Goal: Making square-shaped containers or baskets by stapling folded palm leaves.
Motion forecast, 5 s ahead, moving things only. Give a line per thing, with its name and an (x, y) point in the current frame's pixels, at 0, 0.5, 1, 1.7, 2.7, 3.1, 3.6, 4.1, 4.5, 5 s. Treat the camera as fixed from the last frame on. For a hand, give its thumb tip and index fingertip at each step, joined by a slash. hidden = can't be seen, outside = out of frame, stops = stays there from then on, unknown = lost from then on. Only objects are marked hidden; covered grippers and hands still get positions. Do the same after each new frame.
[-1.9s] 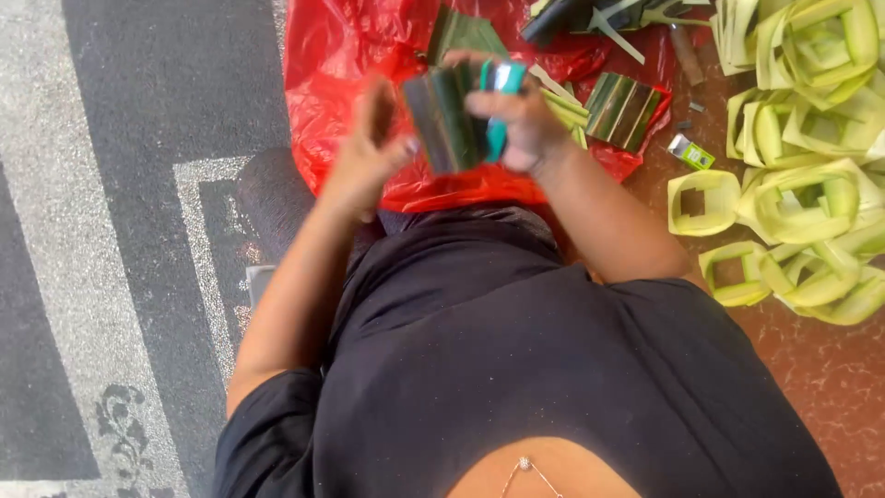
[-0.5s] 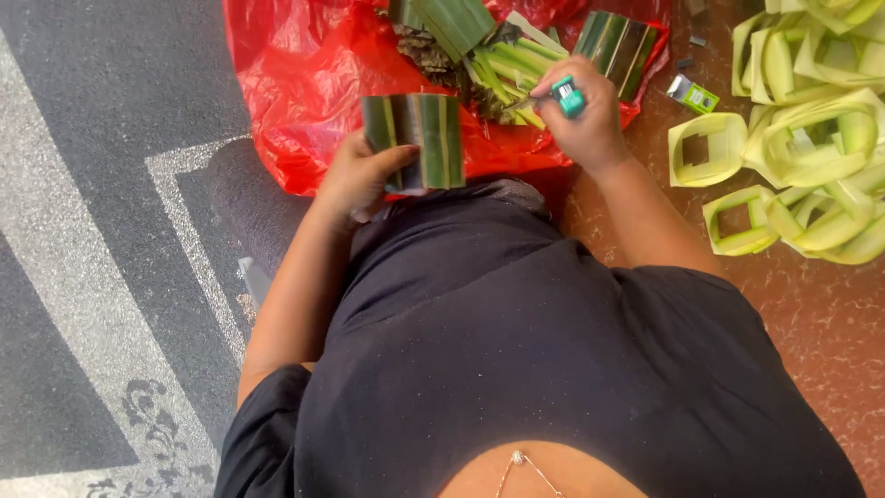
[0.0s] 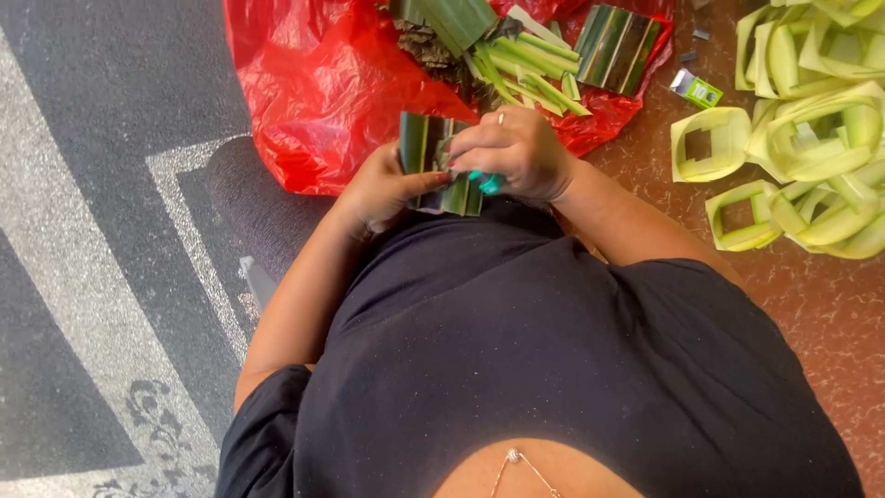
teal stapler: (485, 180) (554, 81) (550, 101) (520, 93) (455, 101) (435, 148) (428, 135) outside (434, 42) outside
dark green leaf square: (440, 163) (379, 136) (372, 127) (415, 129) (397, 119) (395, 113) (417, 117) outside hidden hidden
dark green leaf square: (456, 19) (456, 19) (456, 19) (456, 19) (456, 19) (456, 19) (456, 19) (456, 19) (419, 2) (387, 28)
dried brown leaf piece: (445, 155) (382, 127) (375, 121) (418, 123) (408, 117) (399, 106) hidden hidden hidden hidden
pair of pale green leaf strips: hidden hidden (534, 81) (482, 84) (410, 110) (400, 117) (424, 116) hidden hidden hidden
left hand: (439, 173)/(444, 150) (385, 154)/(387, 136) (381, 142)/(376, 124) (415, 144)/(411, 126) (399, 123)/(404, 111) (398, 137)/(391, 116) (418, 148)/(413, 132) (406, 109)/(364, 44) (379, 112)/(347, 65) (397, 58)/(397, 32)
right hand: (461, 166)/(466, 163) (554, 88)/(557, 71) (552, 109)/(556, 98) (486, 114)/(495, 99) (418, 121)/(430, 110) (428, 144)/(416, 107) (422, 151)/(419, 122) outside (432, 54)/(443, 29) (433, 30)/outside

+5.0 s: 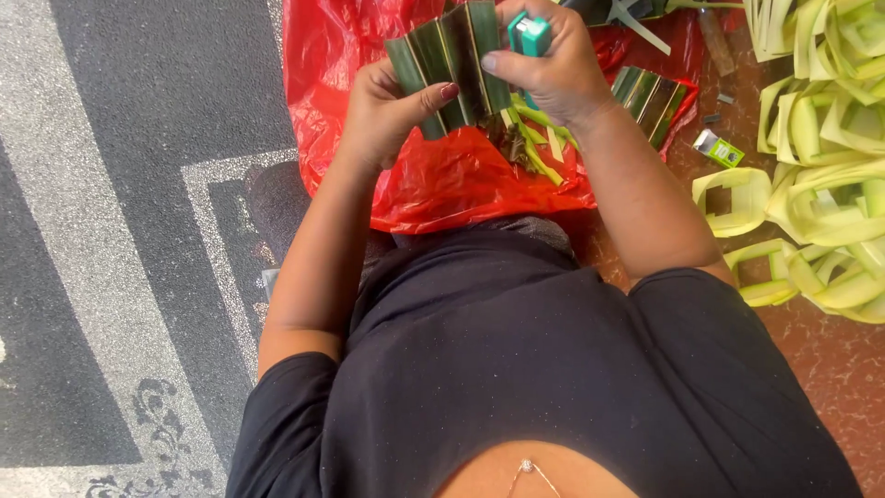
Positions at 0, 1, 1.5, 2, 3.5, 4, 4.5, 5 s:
teal stapler: (530, 37) (513, 134) (482, 160) (606, 66) hidden (474, 104) (415, 120) (423, 102)
dark green leaf square: (451, 66) (412, 105) (445, 106) (404, 136) (459, 186) (369, 122) (369, 130) (343, 121)
dried brown leaf piece: hidden (492, 88) (457, 105) (408, 149) (478, 171) (406, 118) (397, 113) (388, 107)
pair of pale green leaf strips: hidden hidden hidden hidden hidden (449, 86) (373, 114) (383, 106)
left hand: (449, 91)/(451, 68) (418, 125)/(419, 112) (449, 127)/(455, 129) (394, 146)/(398, 134) (460, 174)/(470, 165) (393, 122)/(401, 111) (397, 133)/(405, 130) (373, 117)/(377, 107)
right hand: (486, 69)/(484, 36) (488, 111)/(486, 93) (467, 123)/(465, 123) (585, 70)/(588, 64) (493, 161)/(485, 155) (442, 117)/(442, 104) (405, 141)/(404, 124) (389, 123)/(391, 105)

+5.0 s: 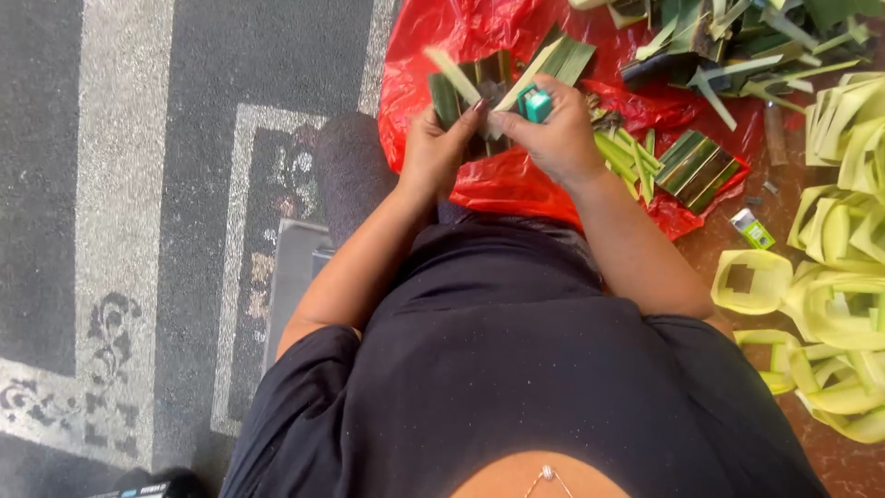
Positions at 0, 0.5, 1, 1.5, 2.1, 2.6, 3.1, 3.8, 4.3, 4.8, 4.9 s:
teal stapler: (534, 104) (531, 129) (504, 137) (625, 38) (607, 36) (594, 83) (608, 66) (611, 127) (628, 164) (653, 162) (667, 166)
dark green leaf square: (473, 97) (468, 98) (499, 107) hidden hidden hidden hidden hidden hidden hidden hidden
dark green leaf square: (567, 58) (567, 58) (567, 58) (567, 58) (524, 71) (474, 86) (481, 92) (502, 110) (481, 88) stops
dried brown leaf piece: (489, 100) (471, 97) hidden hidden hidden hidden hidden hidden hidden hidden hidden
dried brown leaf piece: hidden hidden hidden hidden hidden hidden (583, 57) (505, 116) (486, 93) stops
pair of pale green leaf strips: (489, 97) (472, 103) (507, 114) hidden hidden hidden hidden hidden hidden hidden hidden
left hand: (472, 104)/(478, 96) (466, 125)/(465, 99) (493, 144)/(497, 123) (479, 124)/(470, 73) (524, 102)/(519, 42) (481, 97)/(481, 83) (489, 106)/(491, 88) (512, 127)/(517, 110) (490, 100)/(488, 83) (495, 105)/(494, 87) (497, 106)/(498, 90)
right hand: (494, 114)/(501, 98) (500, 132)/(511, 103) (502, 153)/(501, 122) (623, 36)/(623, 23) (570, 46)/(582, 41) (592, 94)/(596, 87) (583, 73)/(592, 67) (586, 129)/(589, 121) (613, 163)/(631, 163) (644, 169)/(648, 163) (652, 176)/(656, 171)

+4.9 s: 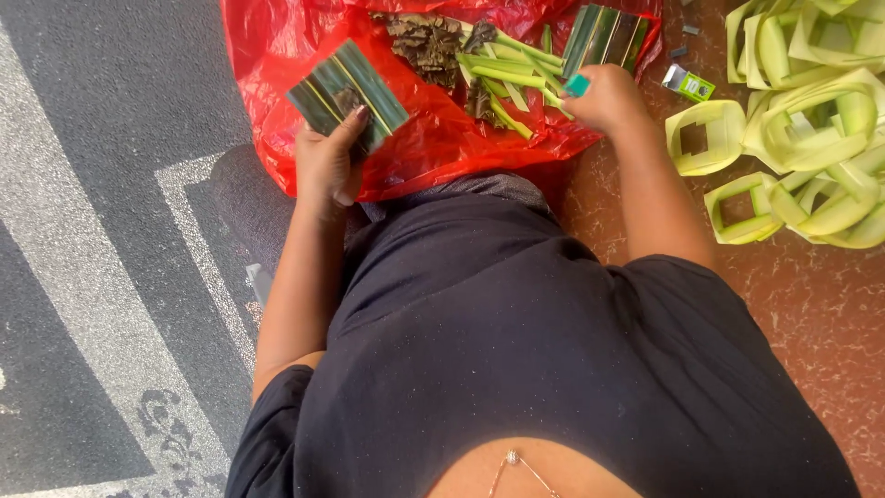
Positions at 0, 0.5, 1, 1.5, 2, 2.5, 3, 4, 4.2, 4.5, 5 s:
teal stapler: (577, 86) (514, 96) (488, 107) (467, 96) (419, 109) (426, 88) (433, 133) (674, 141) (545, 154) (456, 121) (433, 114)
dark green leaf square: (348, 98) (465, 135) (448, 134) (387, 111) (400, 125) (364, 94) (370, 95) (404, 78) (338, 62) (345, 108) (410, 140)
dried brown leaf piece: (350, 101) (462, 138) (442, 137) (392, 113) hidden hidden hidden hidden hidden hidden hidden
pair of pale green leaf strips: (557, 101) (514, 143) (474, 104) (426, 57) (383, 105) (376, 99) (381, 99) (411, 72) (346, 49) (355, 103) (410, 132)
pale square palm leaf frame: (705, 137) (705, 137) (705, 137) (705, 137) (705, 137) (705, 137) (705, 137) (704, 115) (519, 85) (410, 142) (406, 139)
small green staple box: (689, 83) (689, 83) (689, 83) (689, 83) (689, 83) (689, 83) (689, 83) (689, 83) (599, 32) (563, 53) (563, 53)
left hand: (360, 110)/(356, 92) (461, 154)/(468, 135) (447, 151)/(449, 132) (399, 129)/(399, 112) (414, 149)/(409, 130) (362, 103)/(377, 99) (385, 126)/(378, 105) (409, 108)/(398, 84) (354, 96)/(340, 71) (349, 130)/(337, 105) (401, 169)/(399, 184)
right hand: (565, 102)/(569, 95) (485, 111)/(486, 102) (463, 123)/(463, 100) (439, 111)/(441, 99) (407, 134)/(410, 113) (392, 118)/(397, 102) (417, 117)/(410, 84) (659, 148)/(669, 139) (550, 141)/(552, 130) (439, 151)/(421, 133) (427, 127)/(424, 108)

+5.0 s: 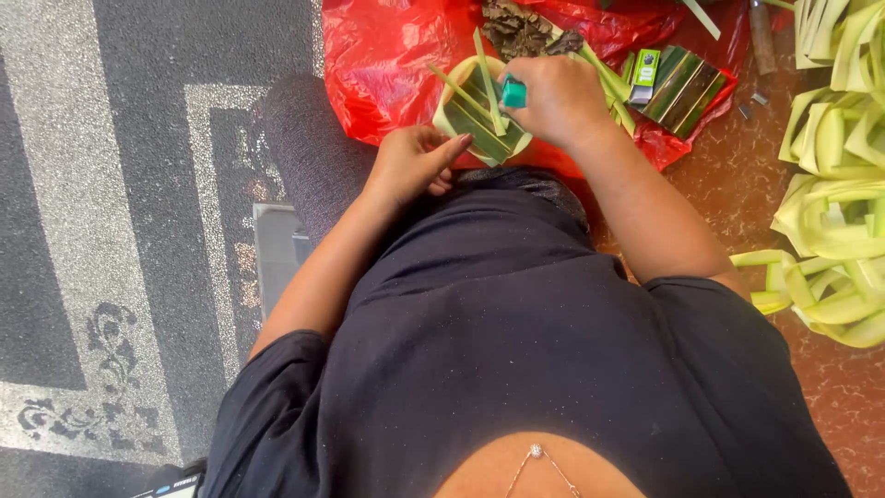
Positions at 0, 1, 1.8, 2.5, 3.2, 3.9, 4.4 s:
teal stapler: (513, 94) (504, 78) (515, 55) (523, 51) (572, 62) (767, 91) outside
dark green leaf square: (484, 113) (477, 69) (468, 78) (513, 93) (525, 105) outside outside
pair of pale green leaf strips: (487, 105) (491, 62) (476, 72) (534, 95) (523, 113) outside outside
pale square palm leaf frame: (484, 111) (478, 65) (475, 67) (521, 77) (528, 99) outside outside
left hand: (467, 140)/(456, 156) (449, 86)/(456, 62) (433, 62)/(433, 50) (481, 49)/(484, 17) (494, 67)/(486, 25) (511, 58)/outside (546, 78)/(557, 28)
right hand: (503, 106)/(506, 86) (488, 93)/(502, 46) (499, 71)/(510, 14) (521, 71)/(523, 13) (549, 80)/(547, 53) unknown

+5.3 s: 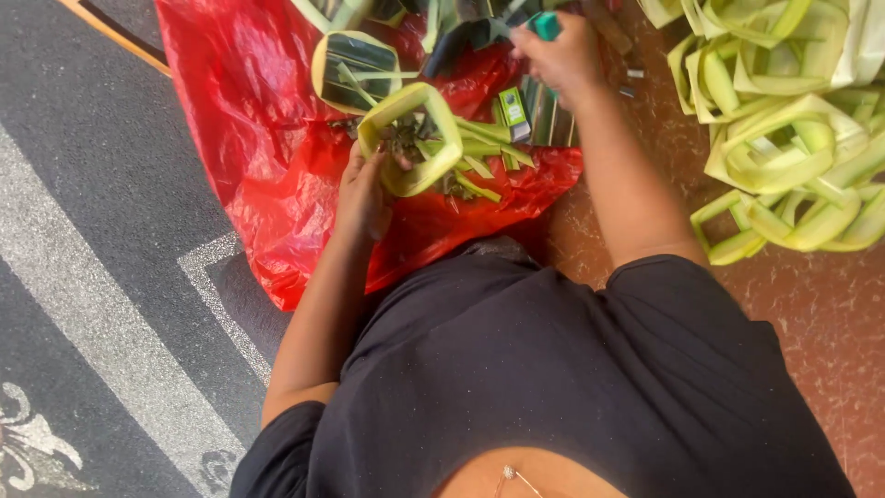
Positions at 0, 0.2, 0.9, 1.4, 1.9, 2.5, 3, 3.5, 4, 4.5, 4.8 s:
teal stapler: (545, 26) (518, 36) (461, 133) (449, 108) (417, 136) (406, 125) (428, 115) (427, 126) outside outside (482, 133)
dark green leaf square: hidden hidden (389, 109) (378, 112) (379, 140) (384, 152) (405, 154) (428, 159) (368, 74) (377, 91) (377, 91)
pair of pale green leaf strips: hidden hidden (384, 92) (386, 110) (377, 123) (376, 147) (408, 150) (433, 155) (374, 74) (388, 91) (388, 91)
pale square palm leaf frame: (409, 138) (392, 134) (399, 155) (385, 125) (377, 133) (386, 147) (408, 151) (430, 152) (367, 72) (377, 90) (377, 90)
pale square palm leaf frame: hidden hidden hidden hidden hidden hidden hidden hidden hidden outside (465, 82)
left hand: (386, 155)/(390, 130) (363, 149)/(371, 128) (346, 129)/(361, 101) (379, 132)/(357, 100) (362, 138)/(354, 111) (354, 135)/(361, 115) (367, 141)/(363, 131) (381, 129)/(383, 120) (355, 98)/(325, 70) (458, 123)/(442, 83) (462, 129)/(468, 118)
right hand: (515, 33)/(520, 31) outside/(493, 22) (429, 130)/(440, 113) (414, 129)/(418, 110) (399, 153)/(396, 102) (394, 147)/(372, 81) (413, 129)/(405, 69) (433, 138)/(420, 106) outside (738, 10)/outside (465, 140)/(471, 126)

